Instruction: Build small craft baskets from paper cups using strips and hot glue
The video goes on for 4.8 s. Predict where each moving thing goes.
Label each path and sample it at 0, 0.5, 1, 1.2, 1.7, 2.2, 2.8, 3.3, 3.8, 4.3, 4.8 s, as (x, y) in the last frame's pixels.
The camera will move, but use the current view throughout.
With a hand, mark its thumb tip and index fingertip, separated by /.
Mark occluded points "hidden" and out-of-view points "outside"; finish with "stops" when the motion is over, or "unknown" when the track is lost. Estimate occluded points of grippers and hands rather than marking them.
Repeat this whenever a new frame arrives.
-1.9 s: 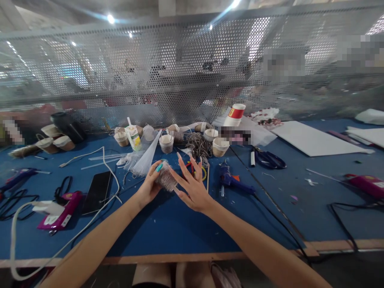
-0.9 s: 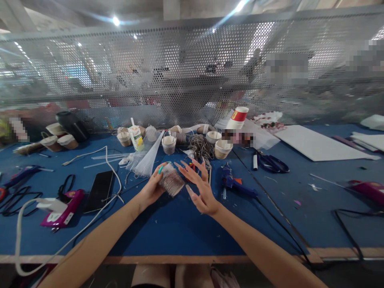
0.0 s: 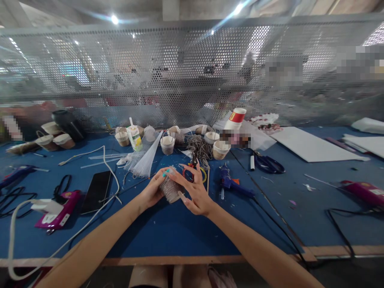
twine-wrapped paper cup with white trim: (171, 186) (172, 186) (171, 187) (171, 185) (171, 183) (172, 186) (171, 184) (170, 182) (167, 175) stops
left hand: (185, 173)/(189, 168) (186, 173)/(190, 171) (187, 173)/(189, 172) (186, 172)/(188, 172) (187, 171)/(187, 169) (188, 173)/(188, 169) (189, 177)/(186, 168) (188, 175)/(185, 167) (181, 168)/(179, 164) stops
right hand: (202, 197)/(195, 171) (199, 201)/(198, 175) (192, 201)/(189, 171) (193, 196)/(197, 166) (201, 183)/(208, 159) (201, 189)/(202, 162) (200, 191)/(204, 162) (197, 190)/(198, 164) (212, 165)/(214, 153) (213, 163)/(211, 161) (216, 163)/(220, 169)

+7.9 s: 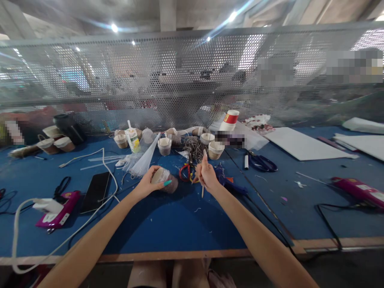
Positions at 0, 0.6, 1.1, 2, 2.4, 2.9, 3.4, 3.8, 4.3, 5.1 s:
twine-wrapped paper cup with white trim: (165, 181) (168, 178) (169, 179) (169, 179) (169, 179) (169, 179) (169, 179) (169, 179) (169, 179) (172, 178)
right hand: (219, 154)/(218, 172) (208, 163)/(210, 164) (210, 162)/(213, 163) (211, 162)/(218, 165) (209, 164)/(208, 159) (216, 159)/(221, 160) (216, 157)/(219, 159) (219, 156)/(224, 157) (226, 152)/(223, 170) (193, 176)/(193, 170)

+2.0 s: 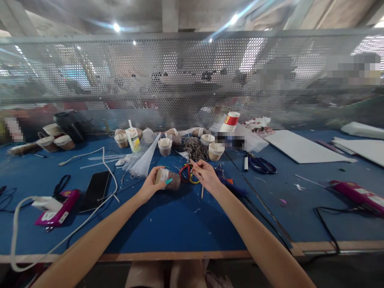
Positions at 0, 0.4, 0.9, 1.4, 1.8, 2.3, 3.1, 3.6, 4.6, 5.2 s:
twine-wrapped paper cup with white trim: (169, 179) (168, 179) (169, 179) (169, 179) (169, 179) (169, 179) (172, 178) (172, 180) (172, 178) (166, 186)
left hand: (187, 179)/(184, 168) (187, 180)/(183, 168) (188, 180)/(184, 168) (188, 181)/(184, 168) (188, 181)/(184, 168) (188, 182)/(184, 168) (188, 181)/(184, 164) (186, 178)/(187, 172) (185, 174)/(186, 168) (189, 192)/(188, 172)
right hand: (211, 162)/(218, 166) (209, 165)/(208, 160) (216, 160)/(221, 161) (217, 158)/(219, 160) (219, 157)/(224, 158) (227, 153)/(223, 170) (193, 177)/(193, 170) (191, 178)/(194, 172) (186, 186)/(198, 175) (195, 194)/(195, 184)

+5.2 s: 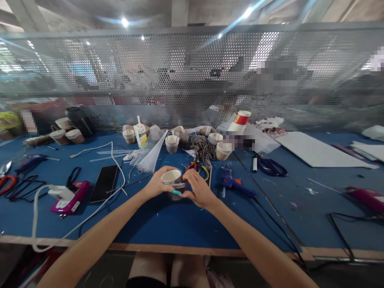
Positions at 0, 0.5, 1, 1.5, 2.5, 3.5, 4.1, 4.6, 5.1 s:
left hand: (196, 189)/(195, 170) (194, 179)/(193, 170) (196, 188)/(196, 167) (192, 191)/(193, 168) (197, 190)/(199, 170) (194, 187)/(200, 172) (196, 187)/(199, 173) (196, 187)/(198, 172) (196, 191)/(199, 173)
right hand: (203, 192)/(202, 182) (201, 182)/(203, 186) (204, 179)/(204, 183) (198, 185)/(203, 172) (202, 179)/(205, 184) (198, 177)/(207, 167) (213, 165)/(213, 160) (197, 175)/(202, 165) (196, 177)/(203, 162)

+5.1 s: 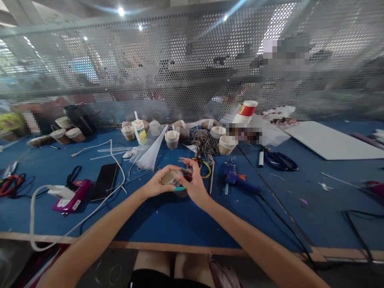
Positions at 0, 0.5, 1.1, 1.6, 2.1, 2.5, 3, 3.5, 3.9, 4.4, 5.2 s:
left hand: (196, 188)/(199, 169) (192, 179)/(199, 164) (195, 187)/(201, 165) (194, 176)/(198, 160) (194, 187)/(198, 165) (195, 183)/(196, 172) (198, 188)/(199, 166) (199, 181)/(199, 168) (189, 180)/(197, 158) (195, 176)/(193, 167) (193, 178)/(195, 168)
right hand: (195, 175)/(203, 159) (214, 159)/(215, 159) (220, 157)/(213, 172) (195, 184)/(198, 160) (199, 189)/(195, 166) (199, 191)/(193, 171) (197, 190)/(194, 167) (196, 189)/(193, 172) (195, 186)/(194, 165) (195, 189)/(192, 170) (194, 191)/(191, 169)

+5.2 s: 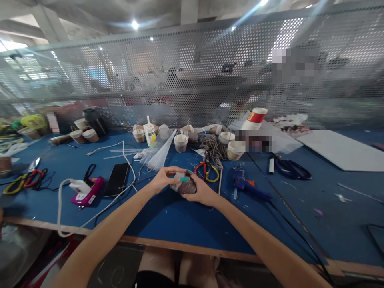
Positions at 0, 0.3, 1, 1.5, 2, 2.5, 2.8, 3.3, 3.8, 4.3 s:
twine-wrapped paper cup with white trim: (185, 184) (182, 187) (188, 172) (197, 167) (207, 164) (202, 163) (190, 168) (186, 169) (185, 172) (182, 167)
left hand: (202, 180)/(204, 171) (202, 174)/(201, 171) (188, 161)/(188, 162) (190, 164)/(187, 164) (192, 162)/(191, 164) (194, 166)/(192, 152) (201, 177)/(198, 155) (195, 174)/(196, 156) (202, 176)/(202, 163) (198, 177)/(201, 162)
right hand: (202, 193)/(199, 172) (202, 196)/(199, 175) (209, 174)/(206, 166) (224, 161)/(209, 162) (234, 162)/(215, 160) (229, 166)/(217, 163) (214, 172)/(208, 173) (210, 172)/(203, 175) (210, 175)/(209, 180) (213, 169)/(215, 167)

